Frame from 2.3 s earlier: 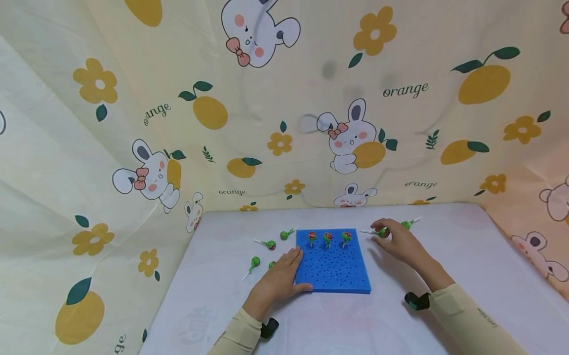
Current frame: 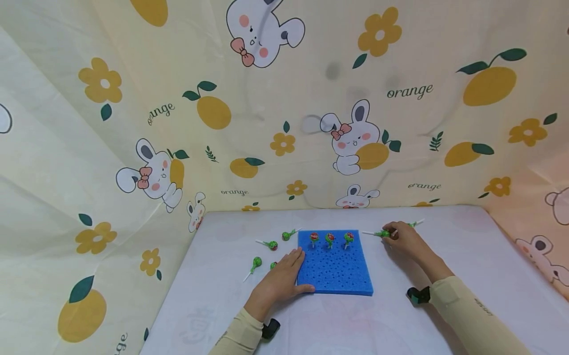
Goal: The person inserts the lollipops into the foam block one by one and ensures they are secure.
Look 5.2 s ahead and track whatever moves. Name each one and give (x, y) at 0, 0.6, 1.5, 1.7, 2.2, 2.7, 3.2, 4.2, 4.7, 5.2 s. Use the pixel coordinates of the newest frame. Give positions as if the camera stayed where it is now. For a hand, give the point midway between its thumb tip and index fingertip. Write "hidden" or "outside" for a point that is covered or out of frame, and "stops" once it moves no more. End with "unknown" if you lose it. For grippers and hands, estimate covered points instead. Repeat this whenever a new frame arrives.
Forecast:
green and red wrapped lollipop: (386, 234) (385, 236) (381, 233) (380, 232) (376, 228) (374, 225) (369, 222) (344, 231) (333, 240) (325, 247)
right hand: (389, 236) (389, 238) (386, 235) (383, 233) (380, 229) (378, 227) (373, 223) (349, 233) (337, 241) (329, 245)

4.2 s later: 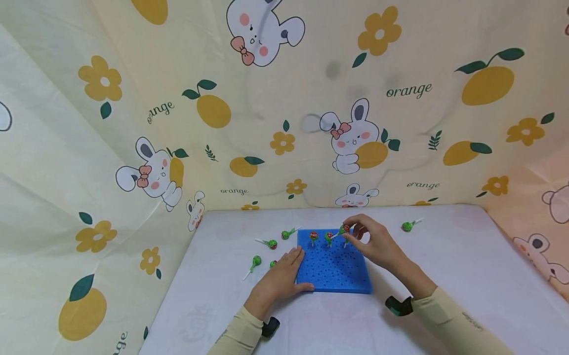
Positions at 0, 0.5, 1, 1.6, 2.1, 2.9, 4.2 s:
green and red wrapped lollipop: (343, 230) (333, 238) (324, 245) (318, 246) (316, 246) stops
right hand: (349, 232) (337, 239) (329, 244) (322, 248) (320, 246) stops

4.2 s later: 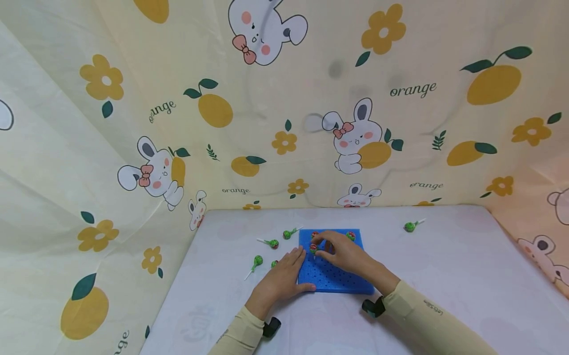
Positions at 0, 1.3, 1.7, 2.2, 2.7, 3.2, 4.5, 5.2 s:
right hand: (319, 248) (352, 246) (364, 242) (378, 234) (394, 229) (405, 226) (415, 232) (402, 229)

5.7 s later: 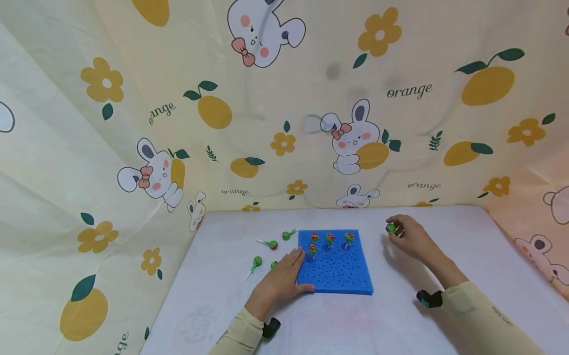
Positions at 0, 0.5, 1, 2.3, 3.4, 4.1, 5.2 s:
green and red wrapped lollipop: (391, 228) (384, 229) (377, 233) (349, 244) (336, 248) stops
right hand: (393, 229) (385, 230) (379, 233) (353, 245) (339, 248) stops

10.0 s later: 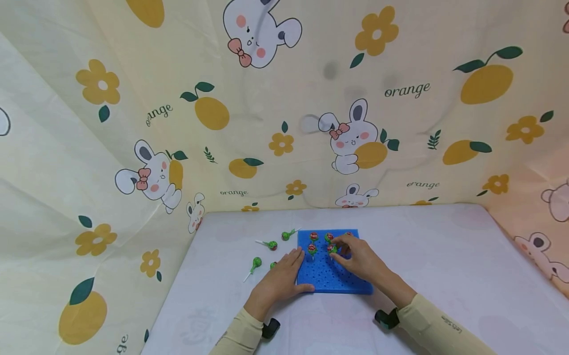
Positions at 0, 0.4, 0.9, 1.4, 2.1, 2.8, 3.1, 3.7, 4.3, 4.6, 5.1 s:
green and red wrapped lollipop: (273, 265) (273, 265) (273, 265) (273, 265) (273, 265) (273, 265) (273, 265) (274, 265) (274, 265) (275, 262) (280, 256)
right hand: (336, 250) (336, 251) (336, 253) (345, 255) (356, 261) (360, 268) stops

